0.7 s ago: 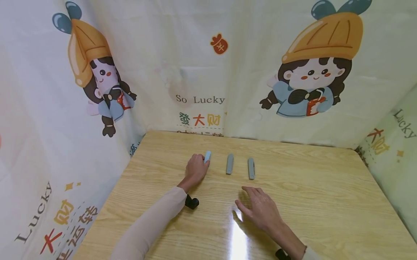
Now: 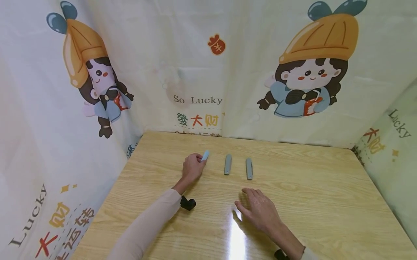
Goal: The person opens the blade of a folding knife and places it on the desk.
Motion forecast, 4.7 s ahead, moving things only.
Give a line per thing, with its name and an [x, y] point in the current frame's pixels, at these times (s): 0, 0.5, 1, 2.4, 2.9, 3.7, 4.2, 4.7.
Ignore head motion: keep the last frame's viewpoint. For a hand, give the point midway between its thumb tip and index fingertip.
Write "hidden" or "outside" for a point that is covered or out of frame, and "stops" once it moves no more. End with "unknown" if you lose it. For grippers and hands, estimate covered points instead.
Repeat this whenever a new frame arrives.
light blue folding knife: [204, 159] [206, 162] [209, 166] [223, 183] [227, 187] stops
left hand: [204, 160] [206, 162] [208, 167] [224, 185] [229, 189] stops
right hand: [239, 199] [238, 199] [239, 195] [232, 189] [230, 188] [230, 191] stops

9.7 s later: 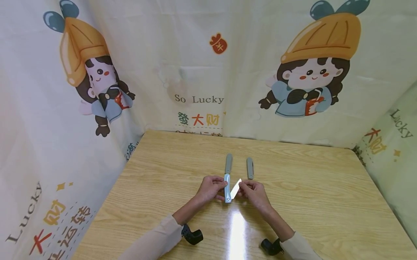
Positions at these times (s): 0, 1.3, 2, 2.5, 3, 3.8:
light blue folding knife: [227, 188] [226, 186] [225, 185] [225, 186] [228, 187] [235, 198]
left hand: [228, 184] [224, 181] [223, 180] [223, 182] [221, 174] [232, 198]

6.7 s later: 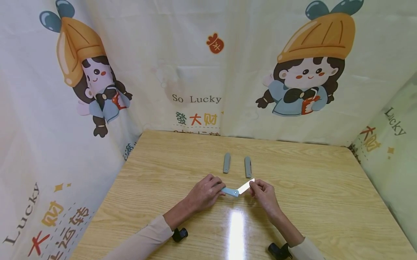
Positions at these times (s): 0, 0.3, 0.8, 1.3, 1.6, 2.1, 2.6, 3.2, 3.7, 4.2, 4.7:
light blue folding knife: [230, 192] [229, 190] [230, 188] [229, 186] [229, 185] [229, 185] [228, 186] [228, 184] [228, 179] [224, 170] [218, 162]
left hand: [225, 192] [224, 191] [224, 190] [223, 188] [223, 187] [222, 188] [219, 187] [219, 187] [219, 182] [217, 177] [214, 172]

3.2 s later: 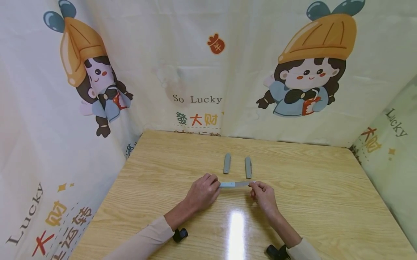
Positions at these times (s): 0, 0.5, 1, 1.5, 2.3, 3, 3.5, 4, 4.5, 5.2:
light blue folding knife: [229, 185] [228, 180] [224, 170] [219, 163] [212, 162] [211, 159] [210, 158] stops
left hand: [219, 188] [219, 182] [217, 177] [214, 172] [209, 167] [208, 166] [208, 164] [209, 158] [222, 159] [227, 165]
right hand: [250, 187] [250, 181] [248, 184] [245, 188] [242, 193] [240, 198] [241, 199] [240, 199] [240, 194] [237, 197]

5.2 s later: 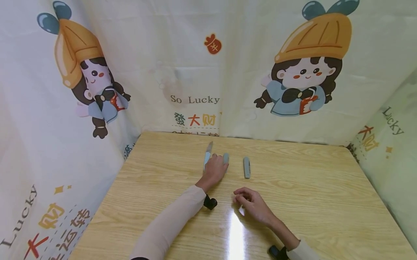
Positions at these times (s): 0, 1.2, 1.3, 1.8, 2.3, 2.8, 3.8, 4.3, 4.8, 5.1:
gray folding knife: [225, 161] [223, 164] [223, 163] [224, 166] [225, 168] [229, 175] [232, 188] stops
left hand: [225, 165] [224, 167] [224, 167] [225, 168] [226, 169] [230, 177] [234, 190] stops
right hand: [235, 196] [236, 197] [236, 197] [237, 193] [237, 189] [238, 184] [236, 187] stops

